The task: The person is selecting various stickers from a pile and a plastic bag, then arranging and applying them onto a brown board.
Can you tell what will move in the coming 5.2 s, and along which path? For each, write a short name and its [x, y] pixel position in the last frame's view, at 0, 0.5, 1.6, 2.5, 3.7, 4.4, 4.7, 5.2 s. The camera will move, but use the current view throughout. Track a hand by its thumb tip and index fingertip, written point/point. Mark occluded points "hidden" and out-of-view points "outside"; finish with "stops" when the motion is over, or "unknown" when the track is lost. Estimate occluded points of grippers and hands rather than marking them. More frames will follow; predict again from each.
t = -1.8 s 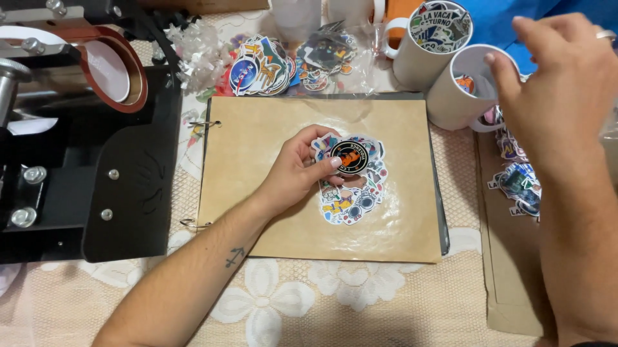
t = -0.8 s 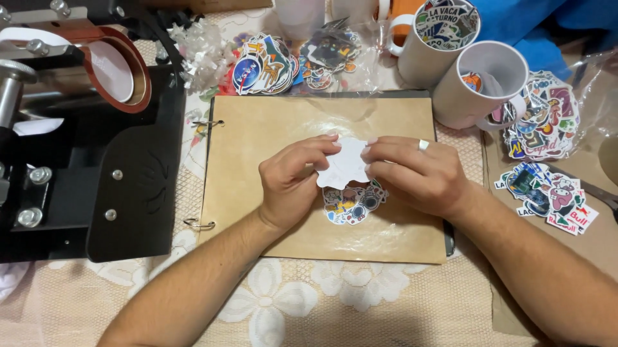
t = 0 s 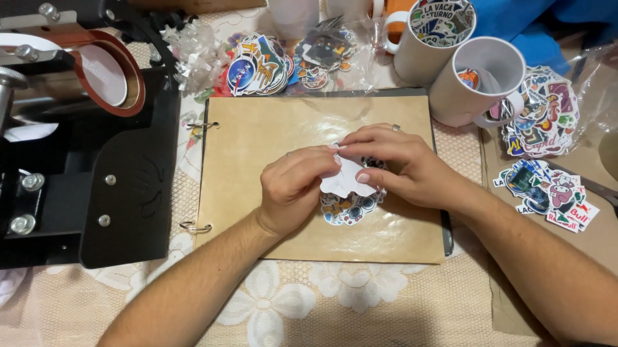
white mug with a few stickers inside: [475, 82] [475, 82] [475, 82] [475, 82] [475, 82] [475, 82] [483, 82] [468, 123]
small bunch of colorful stickers: [346, 177] [354, 181] [339, 166] [346, 166] [347, 166] [349, 167] [351, 170] [357, 178]
small dark sticker with white back: hidden [358, 164] [496, 34] hidden [505, 70] [481, 72] hidden hidden
left hand: [325, 164]/[341, 170] [329, 168]/[346, 170] [335, 166]/[341, 164] [325, 172]/[339, 166] [336, 169]/[342, 167] [332, 172]/[344, 167] [330, 174]/[344, 167] [341, 179]/[350, 171]
right hand: [356, 171]/[340, 151] [359, 166]/[360, 151] [520, 48]/[488, 42] [480, 80]/[474, 81] [538, 75]/[536, 54] [499, 70]/[496, 60] [458, 122]/[521, 32] [437, 157]/[507, 112]

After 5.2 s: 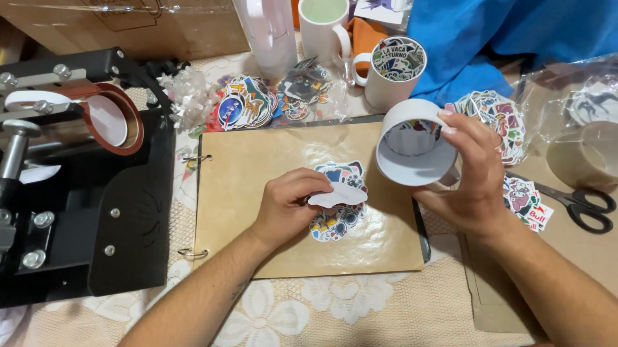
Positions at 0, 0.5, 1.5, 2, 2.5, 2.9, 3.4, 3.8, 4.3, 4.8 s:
white mug with a few stickers inside: [416, 144] [403, 161] [449, 113] [435, 113] stops
small bunch of colorful stickers: [338, 196] [339, 195] [339, 192] [323, 173] [327, 173] [323, 168] [326, 166] [336, 178] [435, 108] hidden
round black and orange sticker: hidden hidden hidden [332, 174] [339, 187] [360, 165] [360, 167] [351, 172] [463, 92] [438, 117]
left hand: [324, 198]/[331, 190] [328, 198]/[334, 190] [320, 195]/[331, 190] [325, 182]/[323, 172] [321, 175]/[326, 172] [312, 168]/[320, 165] [312, 168]/[313, 165] [330, 184]/[335, 179] [305, 166]/[313, 166] [302, 163]/[307, 158]
right hand: [404, 173]/[449, 133] [389, 208]/[444, 176] [428, 143]/[495, 94] [341, 192]/[339, 180] [340, 187]/[341, 183] [360, 165]/[364, 159] [360, 166]/[366, 154] [344, 175]/[341, 163] [456, 86]/[447, 75] [334, 216]/[329, 177]

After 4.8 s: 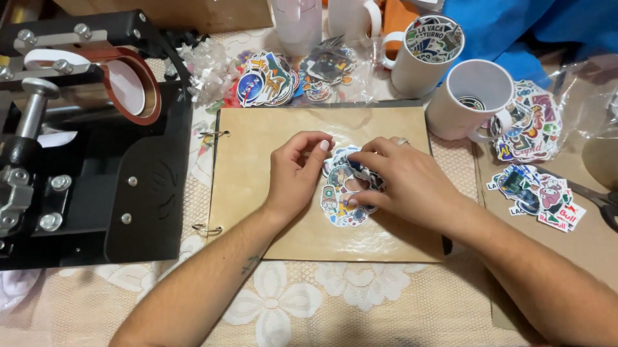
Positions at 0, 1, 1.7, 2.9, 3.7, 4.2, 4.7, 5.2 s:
small brown sticker: [353, 185] [460, 143] [544, 182] stops
small green and white sticker: [329, 196] hidden hidden [330, 198] [552, 195] [546, 201] stops
yellow and purple cartoon sticker: [344, 207] [344, 207] [344, 207] [344, 207] [344, 207] [344, 207] [341, 189] [338, 170]
round dark green sticker: hidden hidden [331, 181] [331, 181] [331, 181] [331, 181] [343, 180] [356, 178]
left hand: [326, 143]/[331, 139] [350, 166]/[354, 166] [348, 162]/[352, 161] [322, 148]/[331, 139] [327, 150]/[333, 144] [326, 149]/[333, 145] [311, 146]/[321, 130] [314, 140]/[317, 125]
right hand: [355, 200]/[352, 160] [479, 141]/[479, 137] [575, 158]/[588, 154] [341, 199]/[330, 197] [572, 189]/[564, 176] [380, 219]/[370, 184] [352, 209]/[331, 179] [350, 192]/[342, 160]

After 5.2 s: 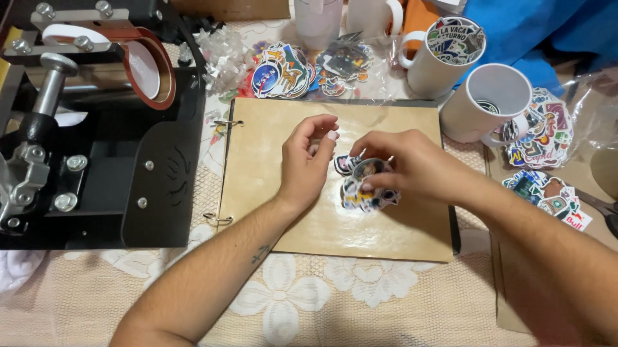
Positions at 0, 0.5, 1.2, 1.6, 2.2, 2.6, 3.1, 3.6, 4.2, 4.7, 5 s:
pile of assorted stickers: [367, 183] [366, 164] [368, 160] [371, 161] [373, 159] [381, 161] [375, 159] [389, 173] stops
yellow and purple cartoon sticker: [351, 163] [348, 145] [356, 143] [354, 145] [355, 144] [360, 146] [371, 138] [494, 63] hidden hidden hidden
small stack of green and red stickers: hidden hidden hidden hidden hidden hidden hidden [359, 167] [343, 151] [346, 149] [346, 148]
popsicle sticker: hidden hidden hidden hidden hidden hidden hidden [344, 142] [318, 127] stops
round dark green sticker: [369, 173] [380, 152] hidden hidden hidden hidden hidden [375, 151] [352, 123] stops
left hand: [329, 133]/[333, 119] [361, 158]/[363, 140] [363, 172]/[365, 138] [362, 172]/[363, 136] [358, 174]/[363, 140] [363, 179]/[366, 142] [365, 167]/[360, 135] [364, 163]/[364, 144] [345, 142]/[335, 126] stops
right hand: [364, 187]/[357, 155] [367, 160]/[386, 133] [368, 158]/[374, 133] [365, 158]/[370, 137] [363, 160]/[372, 139] [361, 162]/[377, 140] [382, 146]/[374, 140] [498, 71]/[495, 65] [349, 218]/[350, 191] [355, 211]/[350, 199] [337, 214]/[332, 193]

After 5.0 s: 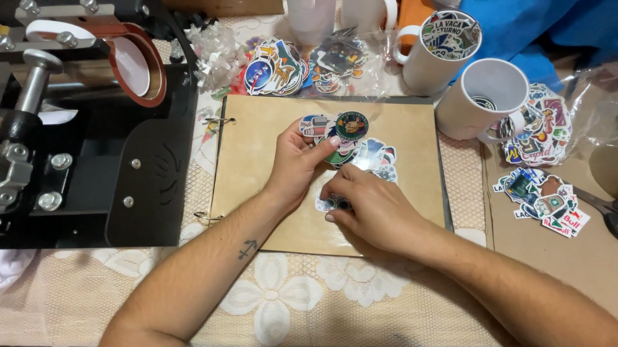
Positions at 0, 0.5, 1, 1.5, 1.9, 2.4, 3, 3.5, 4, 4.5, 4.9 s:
small stack of green and red stickers: [342, 147] [339, 148] [338, 154] [340, 155] [341, 167] [340, 160] [340, 158] [335, 144] stops
popsicle sticker: [314, 126] [315, 126] [317, 128] [336, 134] [361, 144] [397, 110] [494, 86] hidden hidden hidden hidden
round dark green sticker: [351, 125] [352, 125] [354, 130] [365, 158] [369, 177] [368, 167] [368, 159] [365, 145] [364, 147] [370, 148] [472, 63]
small sticker with dark circles: [328, 201] [322, 205] [420, 109] hidden hidden hidden hidden hidden hidden hidden hidden
blue-haired character sticker: hidden hidden hidden hidden hidden hidden [349, 154] [345, 141] [347, 144] [351, 145] [352, 147]
left hand: [338, 140]/[331, 121] [338, 141]/[330, 128] [340, 145]/[332, 131] [350, 157]/[346, 146] [361, 171]/[365, 154] [356, 164]/[362, 138] [357, 164]/[361, 141] [350, 156]/[347, 129] [353, 158]/[347, 130] [355, 162]/[349, 134] [351, 157]/[347, 136]
right hand: [331, 215]/[327, 194] [311, 248]/[321, 212] [435, 128]/[418, 119] [391, 122]/[394, 113] [371, 137]/[367, 124] [414, 112]/[415, 91] [511, 73]/[510, 71] [364, 163]/[368, 133] [365, 162]/[365, 134] [362, 159]/[361, 132] [475, 79]/[466, 73]

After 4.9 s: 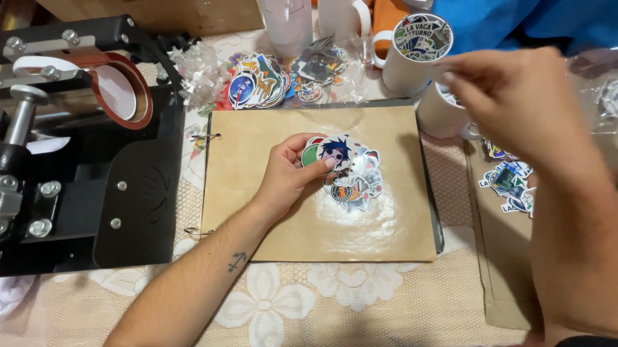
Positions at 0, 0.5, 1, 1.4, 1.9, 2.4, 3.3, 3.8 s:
blue-haired character sticker: [335, 153] [335, 154] [334, 150] [342, 141] [356, 128] [331, 139] [331, 140] [356, 122]
left hand: [334, 164]/[330, 143] [331, 159]/[333, 148] [324, 153]/[333, 144] [324, 153]/[336, 140] [318, 152]/[328, 140] [322, 149]/[335, 150] stops
right hand: [446, 80]/[436, 74] [485, 38]/[482, 36] [442, 63]/[452, 48] [336, 164]/[343, 134] [370, 117]/[356, 108] [335, 164]/[332, 150] [338, 156]/[335, 152] [378, 117]/[376, 115]

